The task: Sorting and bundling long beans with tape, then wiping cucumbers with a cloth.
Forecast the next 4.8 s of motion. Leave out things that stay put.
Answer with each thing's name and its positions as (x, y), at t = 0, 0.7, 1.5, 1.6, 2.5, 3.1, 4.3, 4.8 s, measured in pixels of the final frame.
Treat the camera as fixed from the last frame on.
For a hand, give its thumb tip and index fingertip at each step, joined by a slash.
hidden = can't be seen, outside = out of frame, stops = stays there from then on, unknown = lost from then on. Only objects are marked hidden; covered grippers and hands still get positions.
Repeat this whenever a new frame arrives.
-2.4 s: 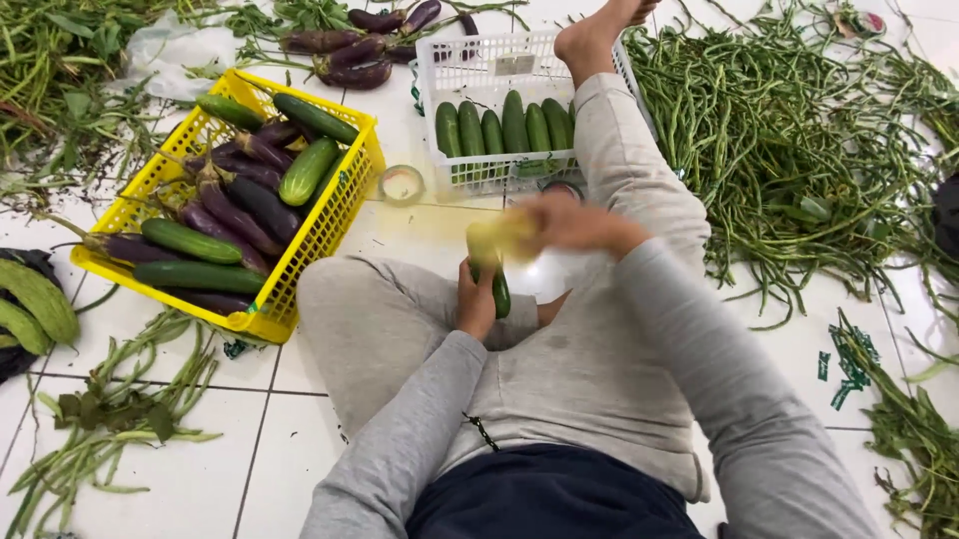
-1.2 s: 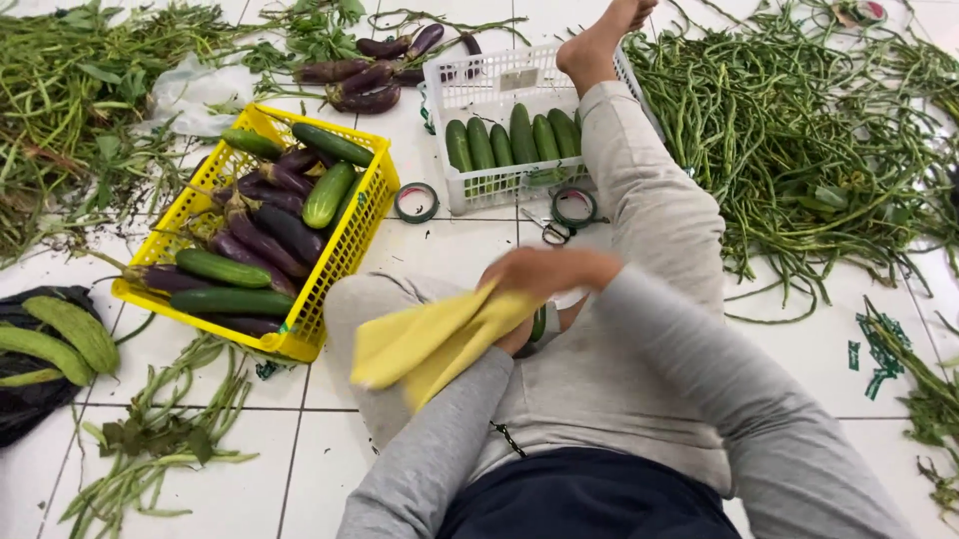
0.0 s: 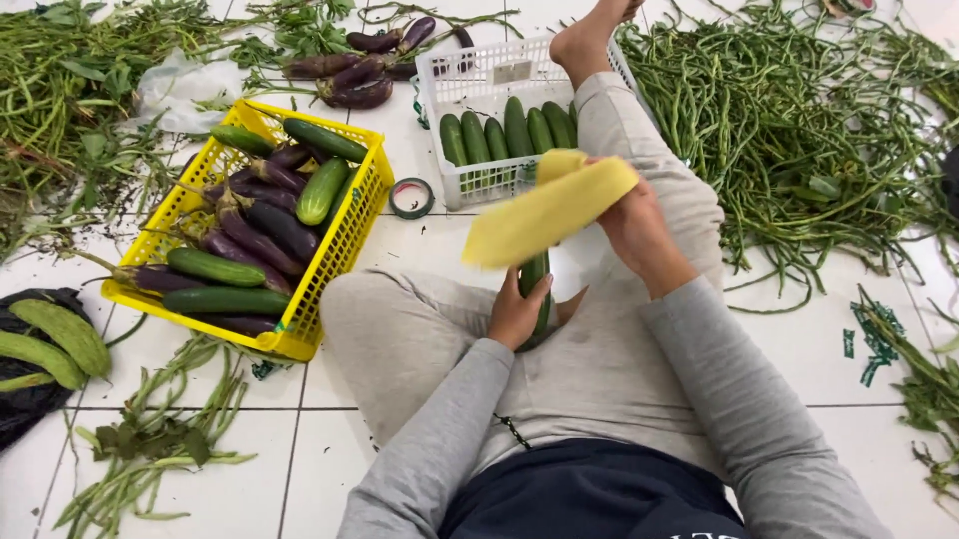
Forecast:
yellow cloth: (548, 208) (546, 234) (531, 243) (532, 244) (538, 246) (527, 238) (558, 248) (563, 259)
left hand: (551, 271)/(524, 255) (549, 273)/(537, 250) (541, 263)/(524, 258) (542, 264)/(525, 262) (548, 273)/(526, 261) (549, 298)/(538, 267) (553, 302)/(540, 277) (556, 307)/(540, 297)
right hand: (617, 165)/(592, 158) (556, 257)/(541, 206) (688, 234)/(708, 268) (695, 240)/(712, 275) (598, 263)/(602, 246) (536, 220)/(534, 227) (548, 229)/(562, 242) (540, 241)/(552, 253)

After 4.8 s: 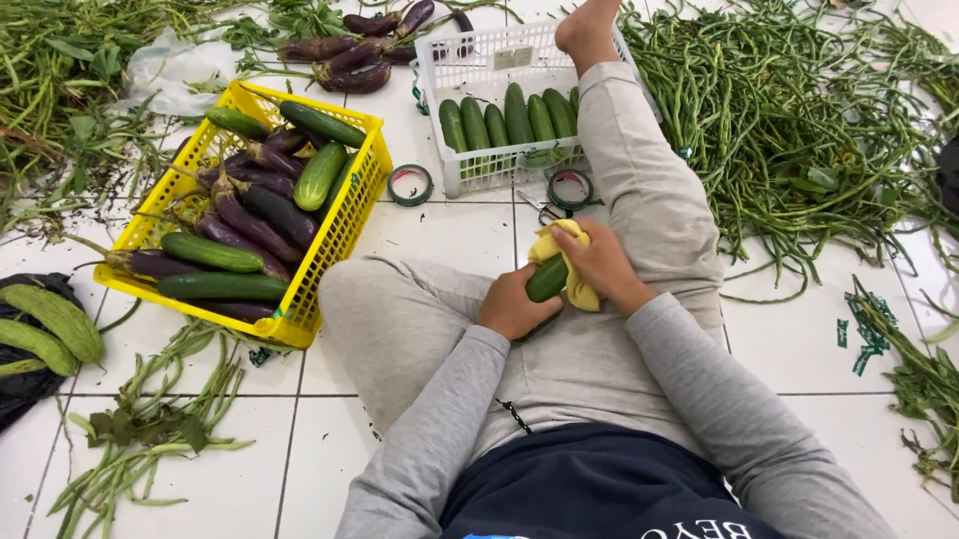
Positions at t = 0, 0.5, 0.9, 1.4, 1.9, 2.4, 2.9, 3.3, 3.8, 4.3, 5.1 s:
yellow cloth: (568, 252) (547, 235) (534, 240) (574, 232) (528, 245) (526, 243) (538, 232) (557, 224) (542, 232) (526, 241) (565, 239)
dark green cucumber: (550, 275) (546, 272) (534, 280) (558, 289) (526, 278) (528, 281) (539, 274) (552, 269) (542, 271) (533, 278) (552, 279)
left hand: (560, 301)/(542, 290) (554, 294)/(547, 282) (553, 285)/(539, 261) (564, 309)/(569, 282) (553, 289)/(544, 269) (551, 288)/(546, 267) (553, 288)/(545, 265) (545, 291)/(536, 270) (555, 291)/(546, 262) (546, 290)/(535, 260) (558, 303)/(556, 278)
right hand: (545, 233)/(556, 245) (553, 238)/(554, 227) (527, 265)/(529, 231) (576, 231)/(588, 229) (527, 269)/(514, 252) (530, 270)/(511, 254) (542, 246)/(551, 195) (536, 261)/(534, 208) (541, 248)/(557, 192) (549, 264)/(531, 212) (557, 249)/(569, 233)

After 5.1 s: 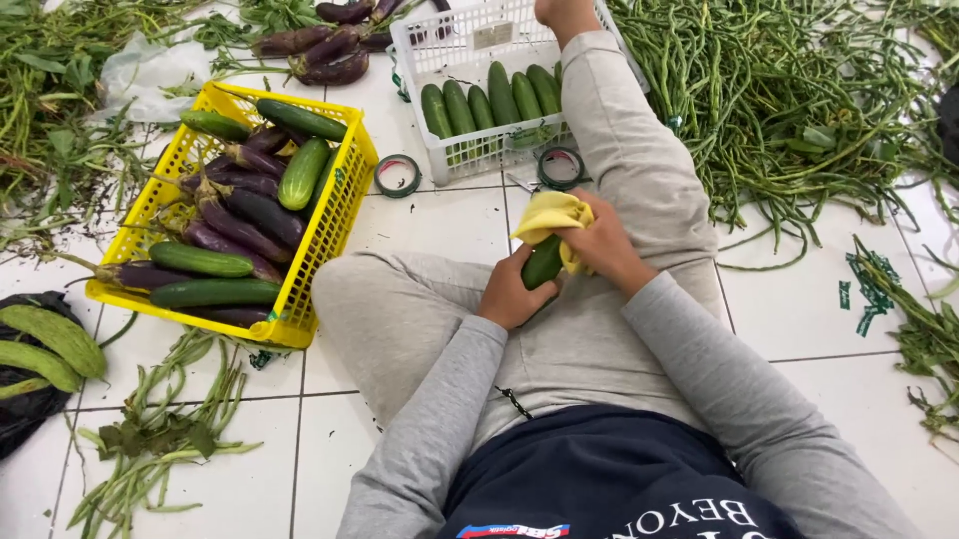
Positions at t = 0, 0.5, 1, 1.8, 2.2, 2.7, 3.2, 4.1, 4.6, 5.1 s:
yellow cloth: (551, 219) (560, 224) (526, 230) (521, 199) (478, 243) (558, 195) (571, 211) (556, 218) (506, 229) (551, 205)
dark green cucumber: (542, 260) (546, 269) (533, 262) (530, 254) (487, 241) (554, 242) (551, 245) (501, 243) (512, 255) (540, 271)
left hand: (550, 283)/(546, 259) (561, 284)/(557, 272) (549, 269)/(542, 251) (529, 245)/(518, 222) (519, 236)/(522, 212) (563, 277)/(545, 221) (551, 254)/(532, 234) (467, 218)/(502, 228) (517, 236)/(527, 226) (519, 237)/(544, 232)
right hand: (544, 229)/(554, 212) (547, 216)/(555, 215) (553, 244)/(527, 218) (537, 213)/(546, 170) (506, 271)/(489, 208) (569, 192)/(568, 174) (584, 195)/(593, 208) (569, 202)/(561, 197) (513, 278)/(501, 236) (557, 221)/(563, 171)

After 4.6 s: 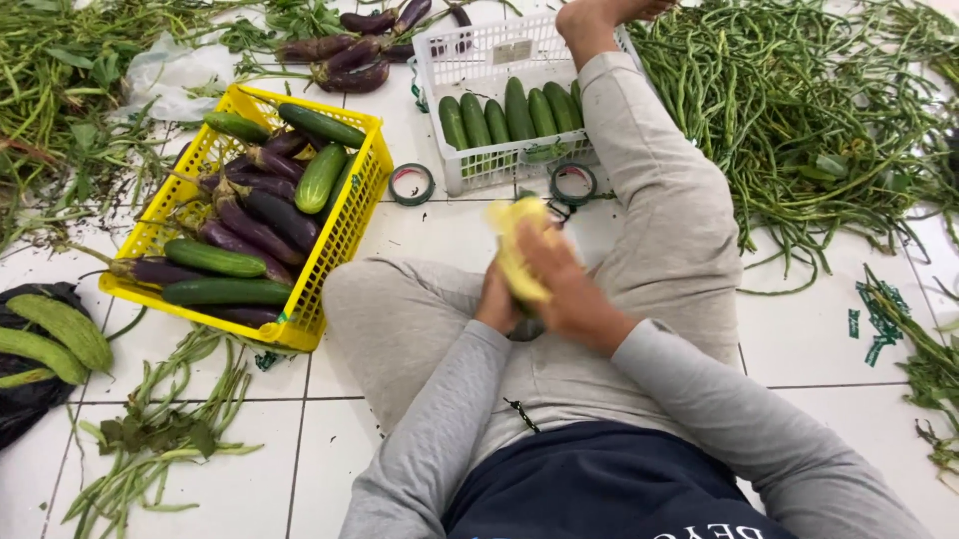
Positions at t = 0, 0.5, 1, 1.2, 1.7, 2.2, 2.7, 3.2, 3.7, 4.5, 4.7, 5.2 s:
yellow cloth: (518, 244) (564, 221) (540, 207) (537, 207) (554, 204) (545, 224) (533, 224) (540, 221) (551, 207) (498, 266) (566, 217) (525, 238)
dark green cucumber: (523, 269) (550, 287) (543, 271) (536, 269) (549, 274) (544, 286) (537, 282) (540, 283) (543, 275) (523, 260) (557, 283) (539, 289)
left hand: (529, 250)/(539, 240) (531, 252)/(556, 248) (525, 248)/(549, 242) (526, 248)/(549, 239) (529, 243)/(550, 233) (523, 251)/(543, 250) (510, 251)/(528, 245) (518, 251)/(534, 242) (507, 243)/(539, 231) (515, 254)/(541, 249) (541, 254)/(559, 240) (560, 256)/(554, 227)
right hand: (524, 293)/(514, 251) (570, 238)/(577, 189) (554, 248)/(546, 196) (543, 258)/(529, 206) (567, 234)/(565, 187) (559, 237)/(553, 191) (561, 253)/(538, 197) (551, 238)/(544, 194) (565, 227)/(554, 179) (526, 292)/(493, 255) (577, 224)/(565, 186) (550, 276)/(529, 219)

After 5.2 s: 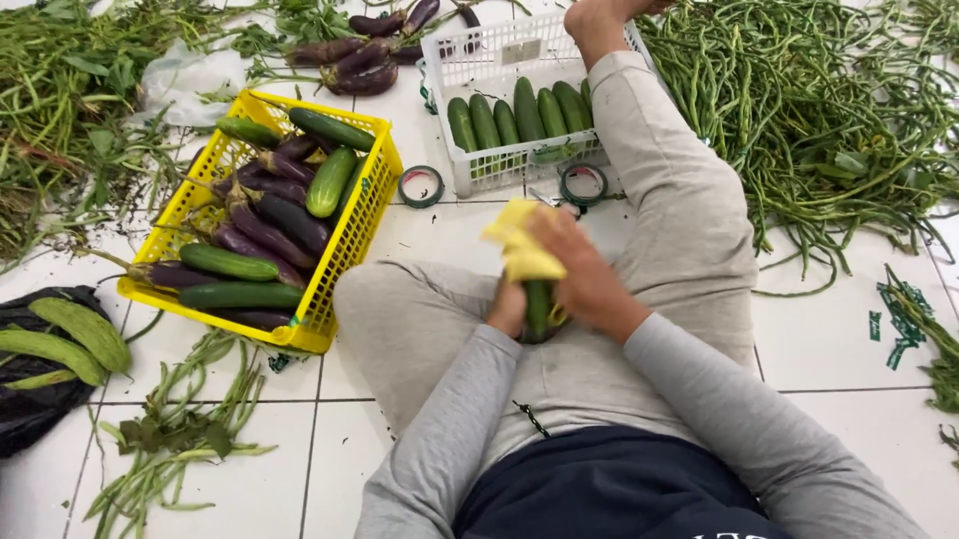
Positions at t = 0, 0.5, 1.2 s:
yellow cloth: (523, 243) (586, 253) (575, 248)
dark green cucumber: (536, 292) (569, 288) (558, 276)
left hand: (558, 259)/(554, 229) (577, 315)/(576, 275) (569, 304)/(562, 271)
right hand: (547, 282)/(528, 222) (597, 220)/(595, 226) (583, 228)/(573, 227)

